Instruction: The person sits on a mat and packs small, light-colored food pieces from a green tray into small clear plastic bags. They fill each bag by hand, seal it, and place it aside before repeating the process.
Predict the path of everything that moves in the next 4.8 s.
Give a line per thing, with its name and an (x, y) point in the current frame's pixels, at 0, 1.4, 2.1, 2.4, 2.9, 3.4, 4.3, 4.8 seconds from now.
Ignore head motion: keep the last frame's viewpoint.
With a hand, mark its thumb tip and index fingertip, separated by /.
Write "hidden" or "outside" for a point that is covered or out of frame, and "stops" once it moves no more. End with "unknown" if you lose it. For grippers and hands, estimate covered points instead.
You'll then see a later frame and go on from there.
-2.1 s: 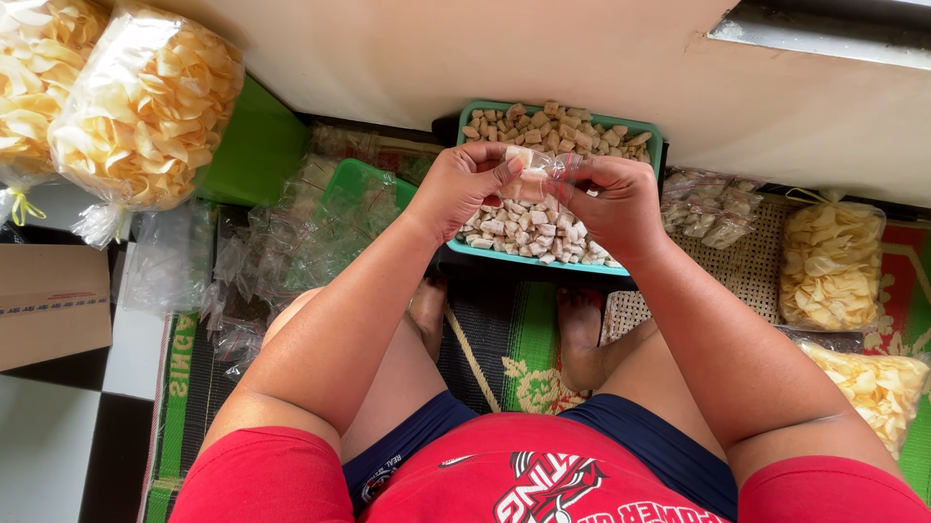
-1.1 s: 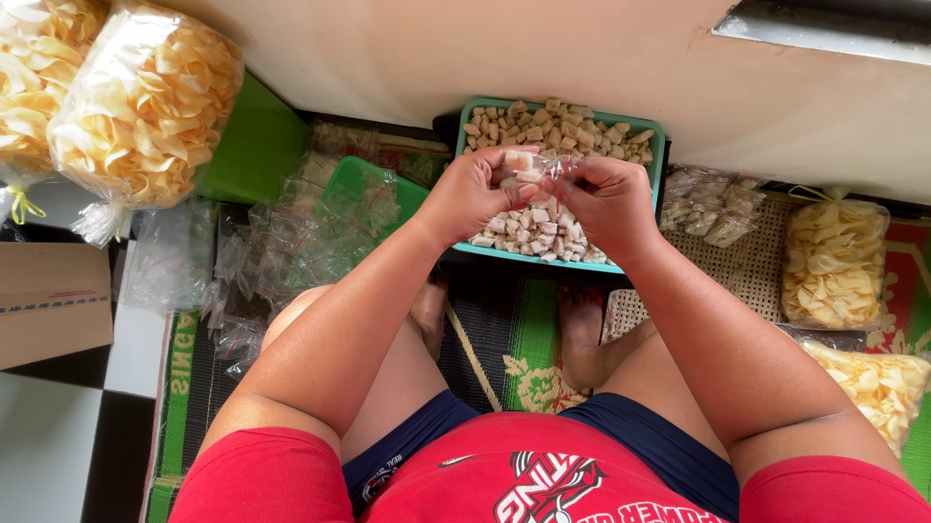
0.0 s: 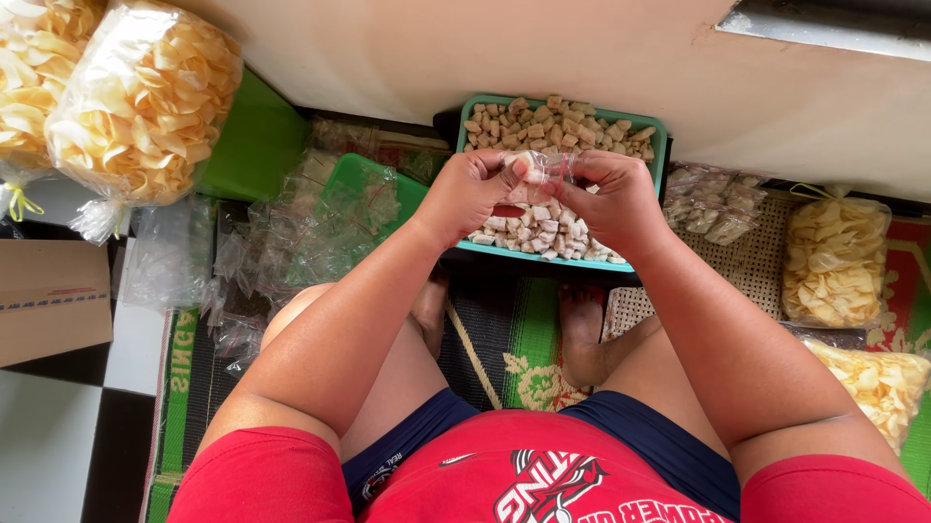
small clear zip bag of food pieces: (534, 170) (525, 177) (483, 132) (481, 135) (478, 138) (485, 145) (523, 159) (529, 163)
left hand: (531, 160)/(533, 166) (527, 164)/(528, 154) (472, 122)/(472, 116) (469, 123)/(469, 117) (466, 126)/(465, 120) (475, 128)/(476, 122) (521, 168)/(524, 142) (537, 173)/(538, 148)
right hand: (541, 184)/(551, 173) (549, 174)/(550, 162) (587, 150)/(581, 138) (554, 164)/(547, 153) (519, 183)/(531, 171) (521, 185)/(533, 179) (555, 161)/(563, 143) (559, 169)/(565, 152)

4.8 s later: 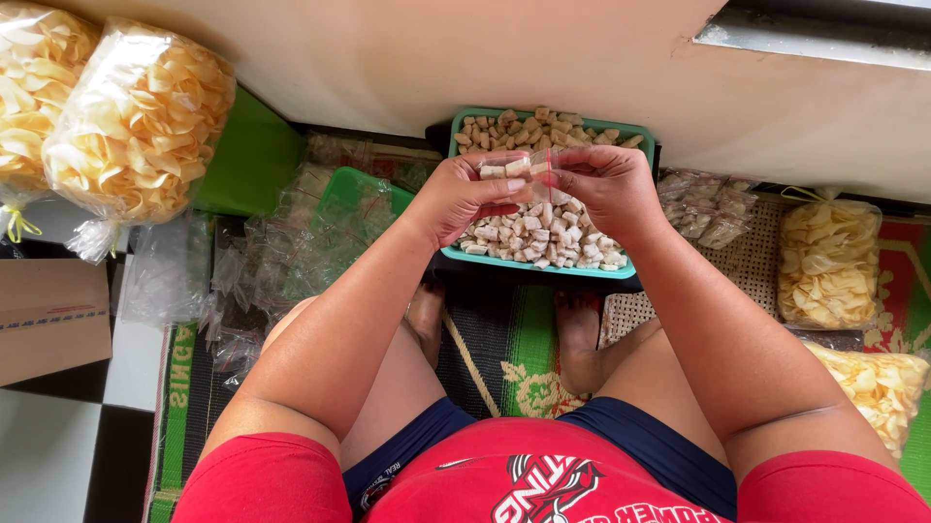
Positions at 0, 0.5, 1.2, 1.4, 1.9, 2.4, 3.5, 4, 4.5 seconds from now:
small clear zip bag of food pieces: (516, 174) (519, 176) (514, 186) (512, 186) (511, 180) (513, 182) (514, 193) (502, 163) (492, 165)
left hand: (524, 184)/(525, 159) (511, 166)/(515, 162) (503, 156)/(512, 166) (514, 171)/(518, 167) (516, 178)/(511, 158) (515, 167)/(518, 167) (503, 148)/(515, 171) (489, 146)/(492, 150) (483, 143)/(486, 150)
right hand: (547, 179)/(552, 162) (535, 187)/(540, 169) (524, 194)/(533, 184) (527, 195)/(537, 189) (539, 184)/(542, 182) (537, 184)/(536, 181) (541, 182)/(540, 176) (559, 176)/(557, 168) (548, 218)/(552, 207)

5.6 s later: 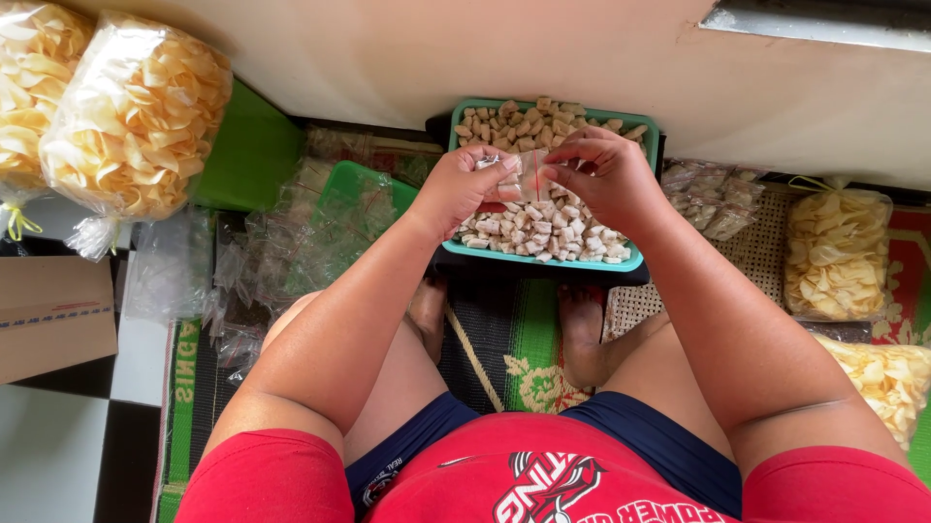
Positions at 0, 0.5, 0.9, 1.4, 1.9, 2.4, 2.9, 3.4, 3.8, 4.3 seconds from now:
small clear zip bag of food pieces: (512, 177) (511, 174) (506, 163) (509, 165) (503, 166) (491, 157) (479, 148) (466, 149) (458, 149) (470, 157)
small pale food piece: hidden (549, 164) (522, 164) (521, 165) hidden hidden hidden hidden hidden hidden
left hand: (516, 159)/(513, 160) (515, 156)/(514, 159) (500, 140)/(501, 146) (505, 144)/(504, 146) (516, 165)/(506, 155) (507, 154)/(494, 137) (491, 137)/(477, 126) (478, 141)/(466, 130) (469, 142)/(458, 132) (479, 152)/(467, 141)
right hand: (544, 170)/(550, 158) (542, 161)/(540, 160) (536, 180)/(541, 147) (534, 189)/(537, 163) (533, 190)/(535, 159) (540, 174)/(539, 151) (518, 216)/(514, 203) (513, 210)/(510, 202) (514, 204)/(512, 200) (530, 145)/(532, 138)

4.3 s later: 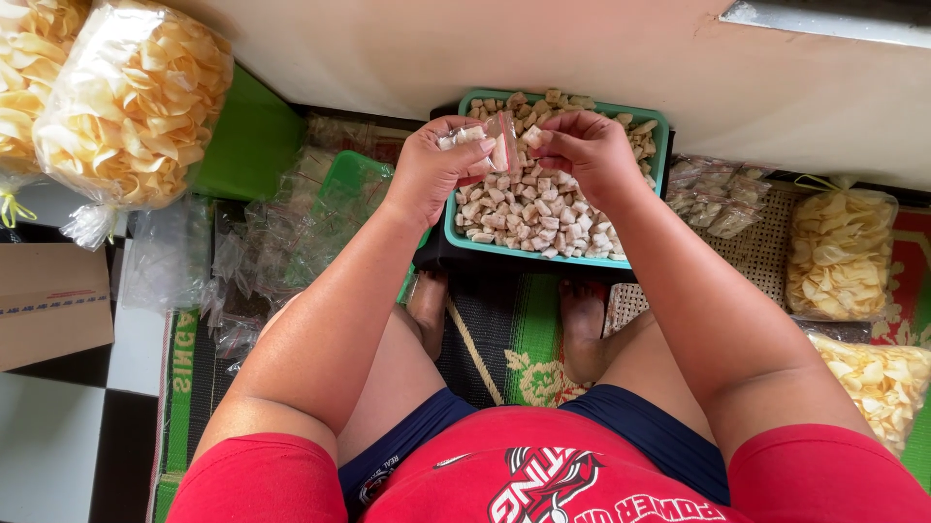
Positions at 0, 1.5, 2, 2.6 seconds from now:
small clear zip bag of food pieces: (482, 148) (523, 204) (517, 199) (536, 194)
left hand: (491, 143)/(479, 131) (555, 175)/(551, 186) (533, 157)/(531, 171) (539, 165)/(534, 165)
right hand: (542, 137)/(544, 130) (542, 193)/(549, 181) (528, 187)/(528, 170) (545, 176)/(556, 158)

